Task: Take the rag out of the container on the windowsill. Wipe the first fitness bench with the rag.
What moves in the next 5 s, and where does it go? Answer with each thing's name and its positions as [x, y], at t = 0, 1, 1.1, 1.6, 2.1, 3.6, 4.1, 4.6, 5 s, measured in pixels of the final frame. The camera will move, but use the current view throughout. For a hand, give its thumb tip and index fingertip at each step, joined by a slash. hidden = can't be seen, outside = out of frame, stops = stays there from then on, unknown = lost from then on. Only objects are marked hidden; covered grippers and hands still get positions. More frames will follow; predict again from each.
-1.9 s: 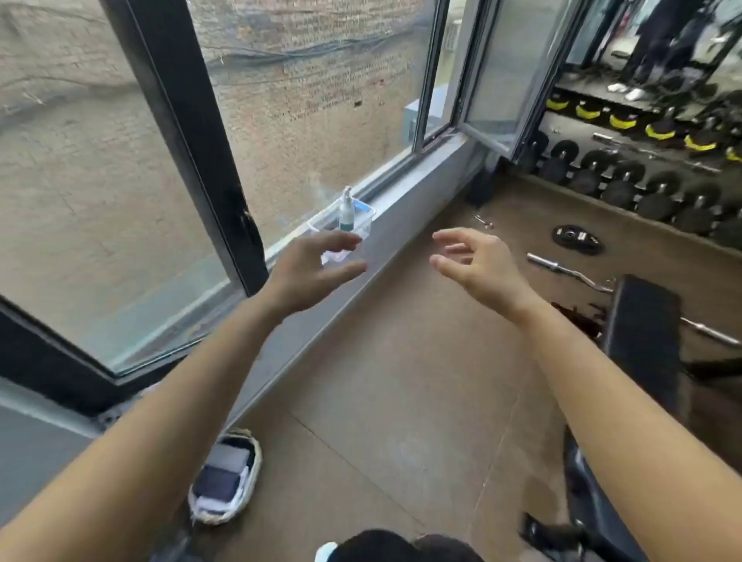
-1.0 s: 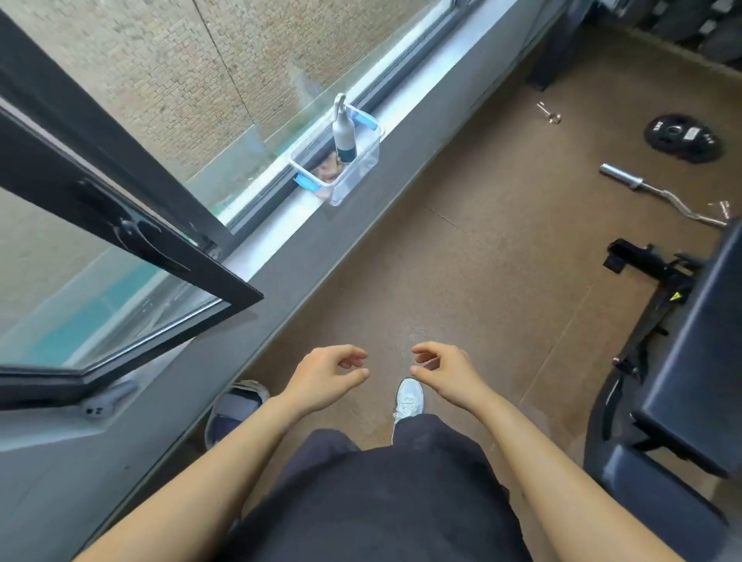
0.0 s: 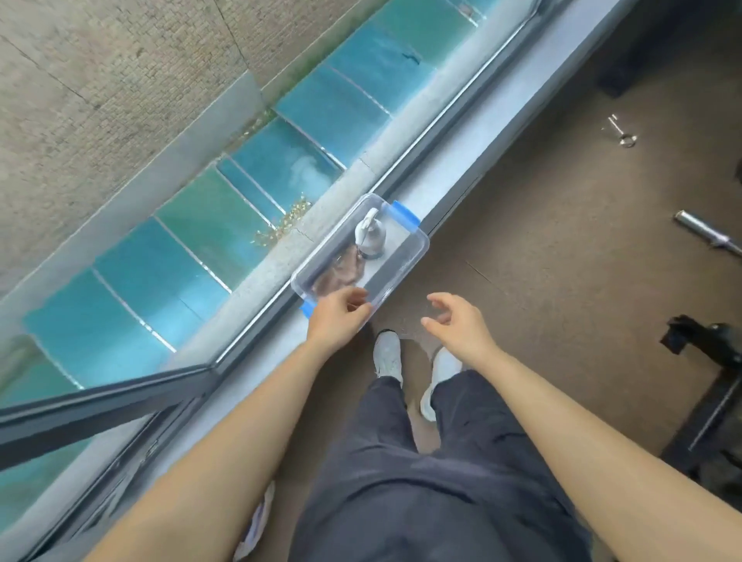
pink striped rag: [340, 270] [363, 272] [371, 270] [493, 316] outside outside outside outside outside
left hand: [369, 307]/[368, 297] [372, 287]/[362, 274] [380, 283]/[370, 273] [486, 297]/[481, 300] outside outside outside outside outside
right hand: [424, 321]/[428, 298] [408, 278]/[418, 250] [408, 283]/[415, 260] [526, 323]/[538, 320] outside outside outside outside outside

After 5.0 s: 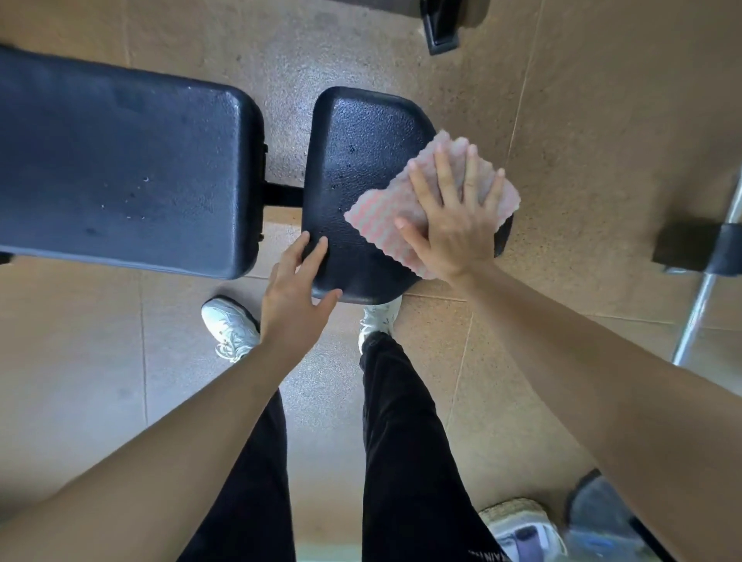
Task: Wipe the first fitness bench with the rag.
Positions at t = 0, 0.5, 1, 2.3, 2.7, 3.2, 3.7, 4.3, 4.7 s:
pink striped rag: [429, 209] [382, 232] [363, 165] [326, 274] [284, 254] [300, 215] [311, 178] [336, 119] [399, 73]
left hand: [338, 291]/[321, 240] [337, 295]/[317, 255] [337, 301]/[311, 260] [334, 286]/[305, 243] [246, 239]/[250, 245] [307, 235]/[313, 243] [344, 215]/[320, 173] [369, 153]/[347, 80] [399, 194]/[417, 132]
right hand: [400, 215]/[418, 163] [349, 265]/[344, 218] [333, 173]/[333, 121] [375, 276]/[370, 221] [381, 283]/[386, 211] [389, 279]/[397, 210] [392, 283]/[410, 214] stops

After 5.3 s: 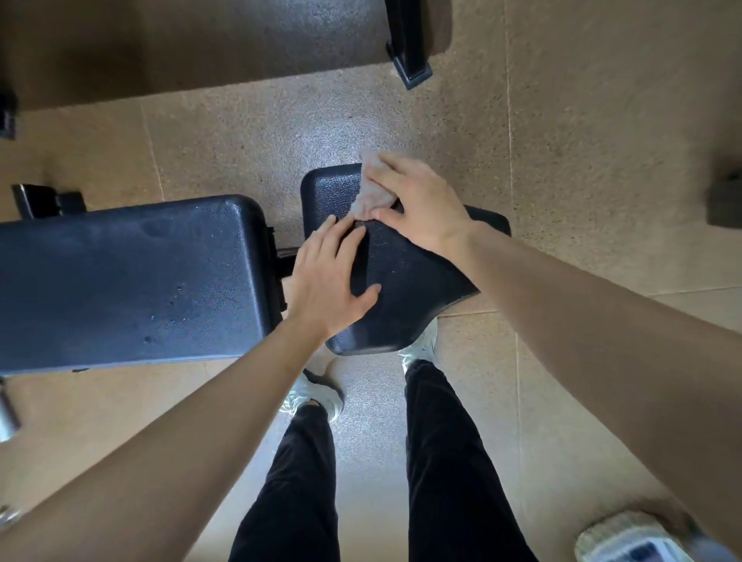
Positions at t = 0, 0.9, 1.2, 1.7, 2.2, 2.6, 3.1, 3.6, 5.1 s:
pink striped rag: [373, 189] [500, 245] [485, 296] [420, 332] [275, 357] [209, 432] [171, 385] [184, 316] [173, 319]
left hand: [378, 285]/[358, 226] [391, 304]/[365, 244] [381, 326]/[371, 278] [346, 358]/[348, 323] [239, 409]/[227, 379] [198, 406]/[197, 396] [149, 382]/[147, 383] [137, 316]/[131, 302] [120, 368]/[96, 350]
right hand: [376, 211]/[367, 170] [513, 262]/[522, 283] [490, 293]/[477, 307] [405, 335]/[406, 348] [271, 370]/[279, 365] [206, 417]/[198, 396] [200, 375]/[202, 375] [208, 290]/[204, 283] [193, 370]/[156, 347]

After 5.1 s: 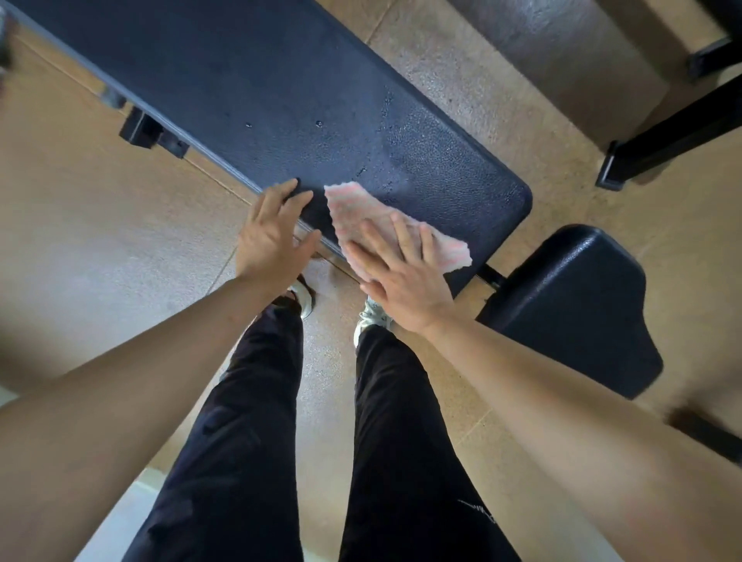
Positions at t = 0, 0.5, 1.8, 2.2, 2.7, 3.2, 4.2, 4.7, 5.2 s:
pink striped rag: [388, 232] [415, 131] [255, 140] [269, 9] [190, 89] outside outside outside outside
left hand: [313, 233]/[301, 197] [291, 216]/[267, 165] [177, 136]/[150, 86] [173, 139]/[146, 79] [100, 106]/[87, 72] [103, 79]/[61, 30] [8, 33]/outside [7, 26]/outside outside
right hand: [363, 283]/[352, 240] [381, 155]/[392, 109] [248, 193]/[227, 154] [248, 37]/outside [187, 143]/[162, 103] outside outside [60, 7]/outside outside

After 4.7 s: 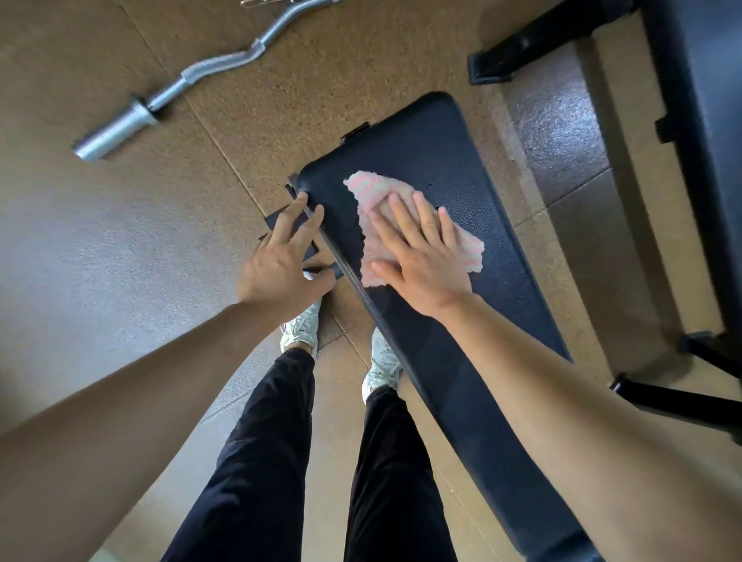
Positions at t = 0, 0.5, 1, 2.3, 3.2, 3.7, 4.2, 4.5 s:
pink striped rag: [406, 229] [392, 172] [336, 208] [355, 118] [508, 158] [547, 270] stops
left hand: [334, 270]/[319, 205] [312, 268]/[315, 210] [323, 237]/[318, 201] [380, 186]/[372, 124] [470, 227]/[499, 193] [489, 322]/[532, 294] [467, 351]/[483, 294] [504, 311]/[526, 256]
right hand: [377, 262]/[380, 214] [354, 198]/[362, 147] [377, 221]/[381, 174] [409, 272]/[449, 212] [433, 292]/[467, 260] [515, 350]/[543, 330] [508, 292]/[534, 256] [527, 319]/[542, 298]

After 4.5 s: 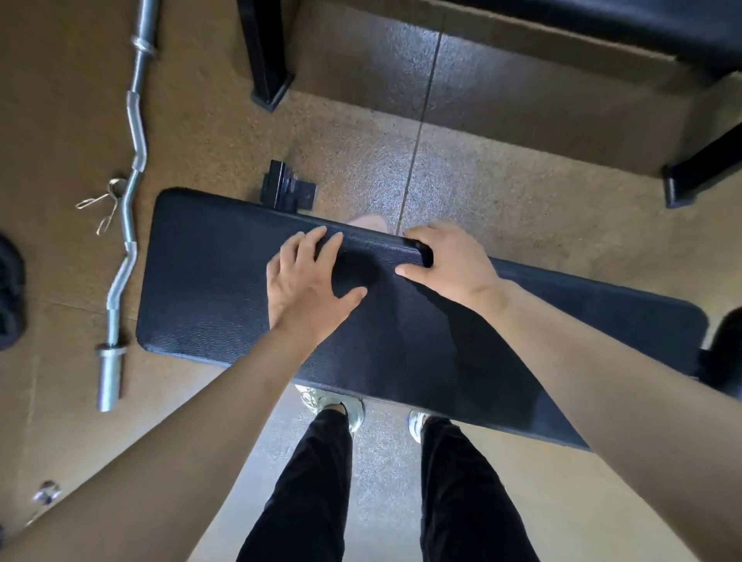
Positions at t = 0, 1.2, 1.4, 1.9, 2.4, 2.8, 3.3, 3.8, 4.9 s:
pink striped rag: [369, 224] [364, 223] [360, 226] [370, 192] [365, 213] [398, 229] [490, 251] [564, 268] [737, 366]
left hand: [362, 286]/[334, 230] [366, 195]/[358, 181] [368, 207]/[357, 201] [358, 200]/[340, 203] [346, 262]/[329, 235] [384, 305]/[344, 249] [395, 309]/[347, 249] [499, 365]/[503, 301] [496, 391]/[523, 340]
right hand: [399, 268]/[405, 234] [372, 245]/[359, 227] [381, 235]/[369, 223] [374, 196]/[372, 189] [382, 244]/[369, 222] [414, 273]/[397, 224] [495, 293]/[486, 242] [551, 306]/[549, 260] [713, 379]/[695, 354]

